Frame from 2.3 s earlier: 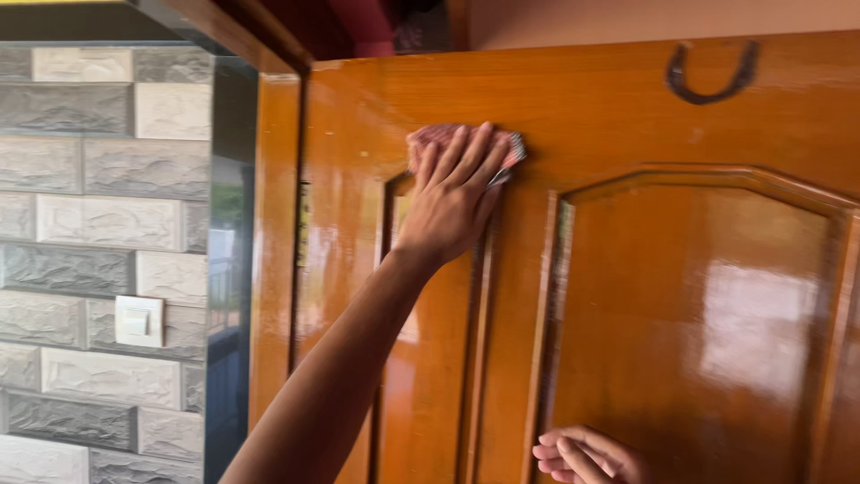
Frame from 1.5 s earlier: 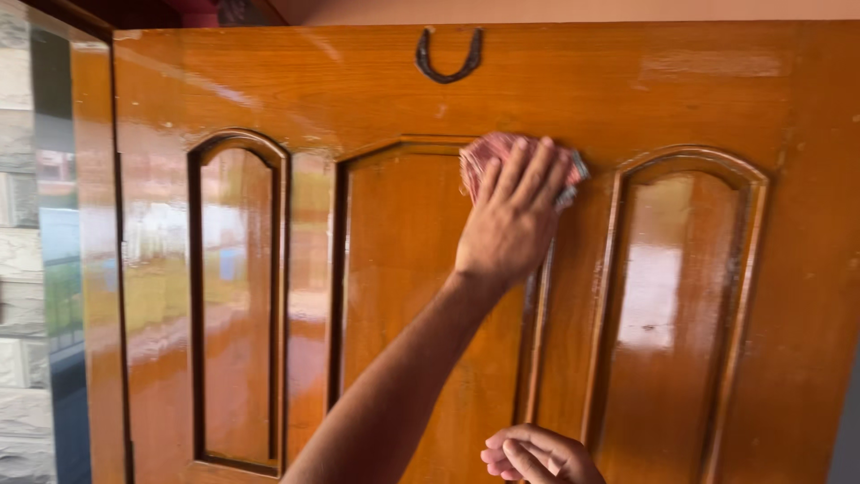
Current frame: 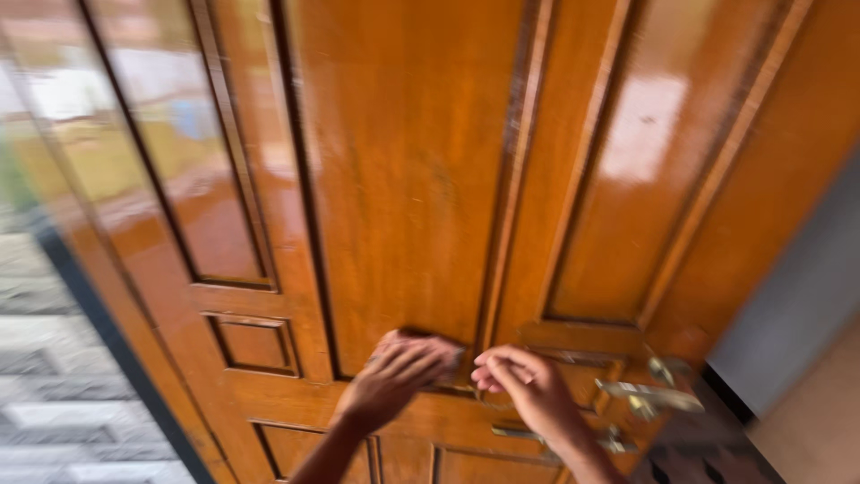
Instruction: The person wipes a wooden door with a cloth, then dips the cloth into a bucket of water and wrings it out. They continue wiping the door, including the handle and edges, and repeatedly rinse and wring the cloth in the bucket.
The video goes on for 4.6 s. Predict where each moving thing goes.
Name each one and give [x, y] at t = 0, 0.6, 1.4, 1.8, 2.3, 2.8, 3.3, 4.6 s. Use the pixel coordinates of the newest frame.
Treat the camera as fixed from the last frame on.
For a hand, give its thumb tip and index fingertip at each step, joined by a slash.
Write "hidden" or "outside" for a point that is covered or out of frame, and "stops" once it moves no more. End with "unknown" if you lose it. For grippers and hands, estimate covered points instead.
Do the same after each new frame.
red checked cloth: [423, 352] [521, 447] outside outside hidden hidden hidden hidden
left hand: [412, 387]/[442, 356] [496, 416]/[513, 419] outside outside unknown
right hand: [492, 359]/[477, 362] [583, 453]/[570, 449] [424, 470]/outside outside unknown

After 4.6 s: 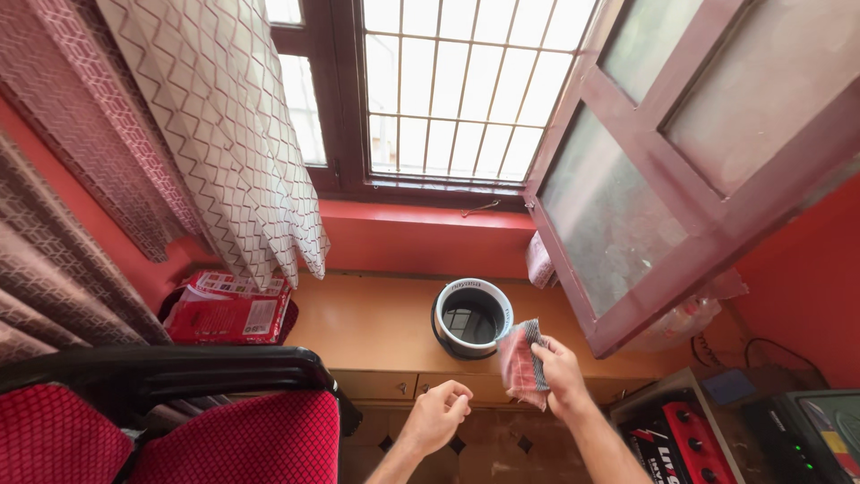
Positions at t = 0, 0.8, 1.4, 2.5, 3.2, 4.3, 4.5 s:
red checked cloth: [521, 363] [479, 292] [460, 283] [451, 283] [451, 272] [454, 275] [450, 281]
left hand: [463, 398]/[467, 397] [447, 301]/[441, 290] [440, 296]/[429, 274] [440, 285]/[426, 263] [432, 283]/[423, 260] stops
right hand: [535, 345]/[525, 339] [488, 289]/[493, 281] [462, 295]/[465, 278] [458, 286]/[460, 284] [456, 280]/[457, 281] stops

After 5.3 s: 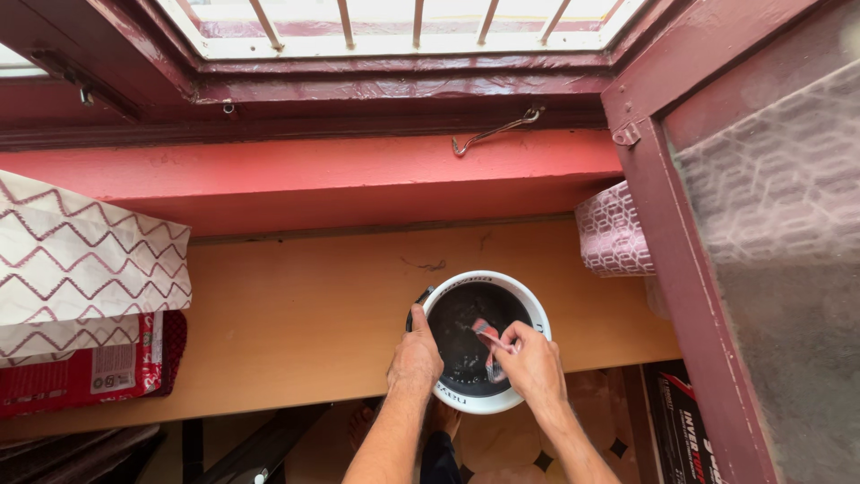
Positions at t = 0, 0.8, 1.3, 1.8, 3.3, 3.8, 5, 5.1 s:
red checked cloth: [492, 347] [463, 341] [460, 321] [461, 311] [481, 336] [483, 341] hidden hidden
left hand: [427, 358]/[411, 304] [420, 358]/[405, 304] [420, 353]/[406, 302] [420, 347]/[405, 301] [417, 348]/[402, 306] [414, 346]/[402, 304] [411, 350]/[400, 305] [408, 350]/[398, 305]
right hand: [495, 345]/[504, 351] [473, 327]/[469, 333] [474, 323]/[474, 330] [459, 315]/[453, 317] [462, 335]/[474, 332] [491, 308]/[483, 343] [495, 313]/[494, 341] [496, 314]/[494, 342]

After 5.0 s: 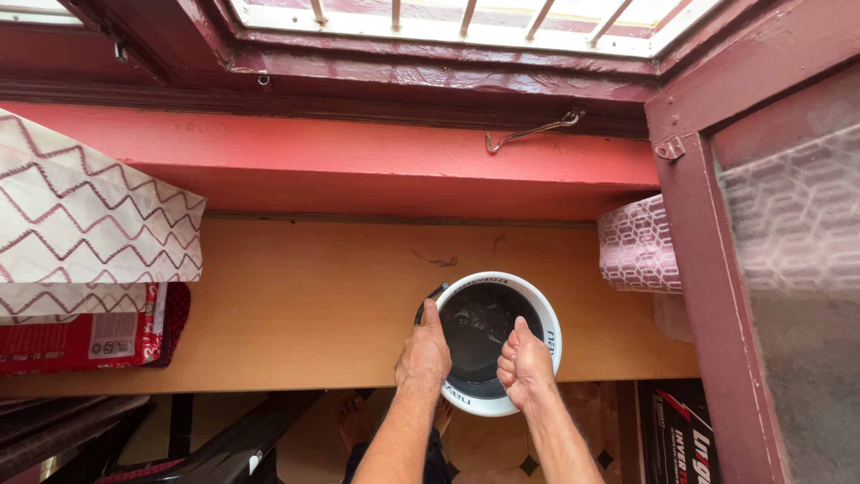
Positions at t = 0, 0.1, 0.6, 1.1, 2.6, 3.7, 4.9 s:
right hand: [522, 318]/[521, 347] [523, 318]/[521, 347] [555, 317]/[547, 355] [528, 341]/[527, 349] unknown

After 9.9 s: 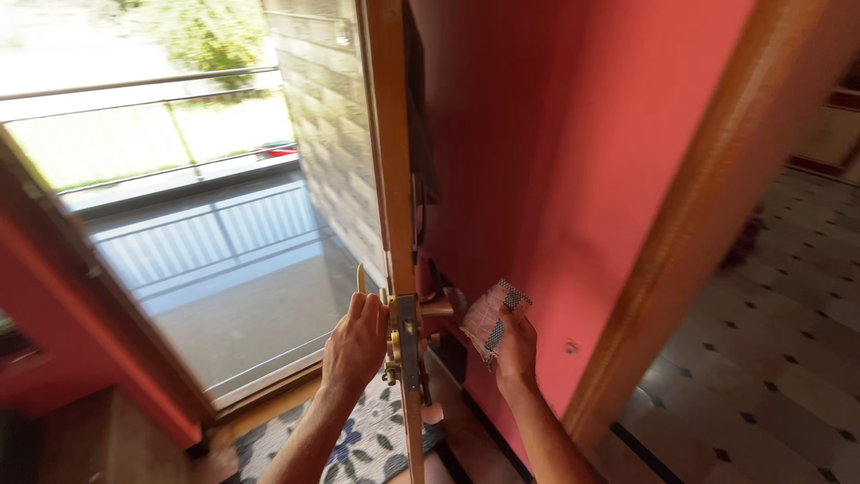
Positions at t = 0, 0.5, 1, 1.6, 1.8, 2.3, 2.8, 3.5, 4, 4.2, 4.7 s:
red checked cloth: [492, 319] [414, 305] [356, 291] [197, 167] [265, 226] [177, 151] [208, 157] [205, 177] [238, 234] [233, 207] [235, 214]
panelled wooden door: [396, 235] [334, 237] [308, 239] [338, 204] [333, 198] [326, 186] [321, 195] [326, 203] [323, 200] stops
left hand: [387, 307]/[376, 313] [249, 325]/[257, 292] [169, 246]/[167, 238] [169, 243]/[169, 245] [167, 242]/[163, 248] [170, 240]/[167, 242] [165, 243]/[165, 252] [166, 242]/[164, 251] stops
right hand: [505, 307]/[499, 303] [424, 294]/[417, 289] [363, 276]/[360, 272] [218, 177]/[205, 168] [268, 210]/[259, 213] [190, 182]/[167, 147] [209, 187]/[196, 163] [221, 183]/[208, 153] [247, 221]/[249, 214] [242, 191]/[223, 183] [250, 199]/[236, 194]

